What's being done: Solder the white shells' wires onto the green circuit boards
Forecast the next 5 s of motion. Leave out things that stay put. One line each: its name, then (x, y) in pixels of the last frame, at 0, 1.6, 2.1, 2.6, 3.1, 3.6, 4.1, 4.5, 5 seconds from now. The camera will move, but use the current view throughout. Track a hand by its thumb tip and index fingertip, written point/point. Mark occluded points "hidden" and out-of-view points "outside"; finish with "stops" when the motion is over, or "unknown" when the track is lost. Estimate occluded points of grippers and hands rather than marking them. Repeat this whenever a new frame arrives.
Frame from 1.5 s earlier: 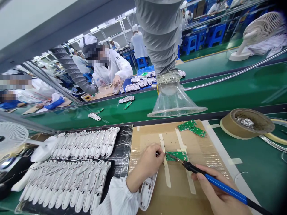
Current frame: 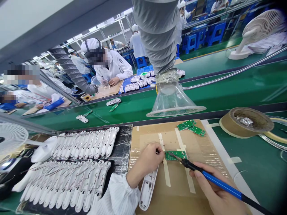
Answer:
white shell with wires: (149, 184) (153, 181) (155, 183) (151, 187) (152, 189) (151, 189) (150, 189) (149, 189) (151, 187)
left hand: (160, 153)/(160, 157) (153, 163)/(154, 163) (161, 157)/(162, 161) (160, 155)/(163, 161) (161, 155)/(163, 162) (160, 155)/(163, 158) (161, 155)/(163, 159) (159, 155)/(161, 161) (161, 156)/(162, 162)

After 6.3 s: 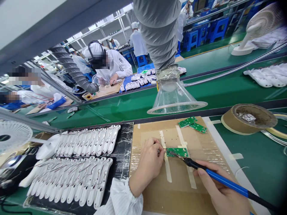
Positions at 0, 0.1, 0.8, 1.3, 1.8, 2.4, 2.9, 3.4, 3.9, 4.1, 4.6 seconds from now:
blue soldering iron: (209, 172) (208, 171) (206, 171) (211, 172) (210, 174) (207, 175) (210, 176) (213, 175) (190, 181) (183, 184) (188, 179)
white shell with wires: hidden hidden hidden hidden hidden hidden hidden hidden (159, 177) (163, 178) (167, 178)
left hand: (161, 151)/(163, 156) (162, 151)/(163, 156) (162, 150)/(162, 155) (162, 151)/(163, 155) (161, 152)/(163, 157) (159, 153)/(162, 157) (158, 153)/(162, 158) (157, 153)/(161, 150) (153, 173)/(154, 154) (157, 174)/(153, 152) (162, 172)/(174, 170)
right hand: (199, 166)/(195, 163) (197, 168)/(194, 163) (197, 166)/(193, 162) (201, 166)/(197, 162) (200, 169)/(195, 164) (198, 170)/(194, 167) (199, 170)/(196, 165) (203, 170)/(199, 165) (180, 185)/(177, 177) (171, 185)/(167, 179) (178, 177)/(173, 172)

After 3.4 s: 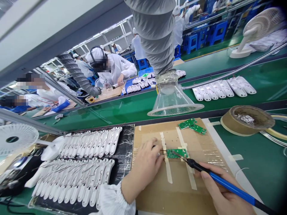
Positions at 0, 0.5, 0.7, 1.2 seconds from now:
blue soldering iron: (212, 175) (190, 181) (183, 184) (188, 180)
white shell with wires: hidden (159, 177) (163, 178) (167, 178)
left hand: (158, 154)/(161, 151) (153, 174)/(155, 154) (157, 175)/(154, 153) (163, 173)/(174, 171)
right hand: (202, 170)/(199, 165) (180, 185)/(177, 178) (171, 186)/(168, 179) (179, 177)/(173, 173)

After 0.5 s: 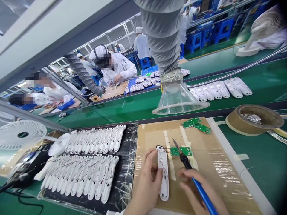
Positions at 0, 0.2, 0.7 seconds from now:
blue soldering iron: (194, 178) (187, 181) (192, 177)
white shell with wires: (163, 173) (167, 174) (171, 175)
left hand: (157, 170)/(159, 151) (161, 171)/(158, 150) (167, 170)/(178, 168)
right hand: (184, 181)/(181, 175) (175, 182)/(172, 176) (183, 174)/(177, 170)

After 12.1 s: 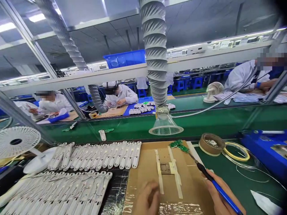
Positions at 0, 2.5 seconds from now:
blue soldering iron: (215, 185) (196, 173)
left hand: (160, 185)/(164, 183) (152, 165)/(152, 159)
right hand: (206, 180)/(207, 169) (187, 170)/(180, 169)

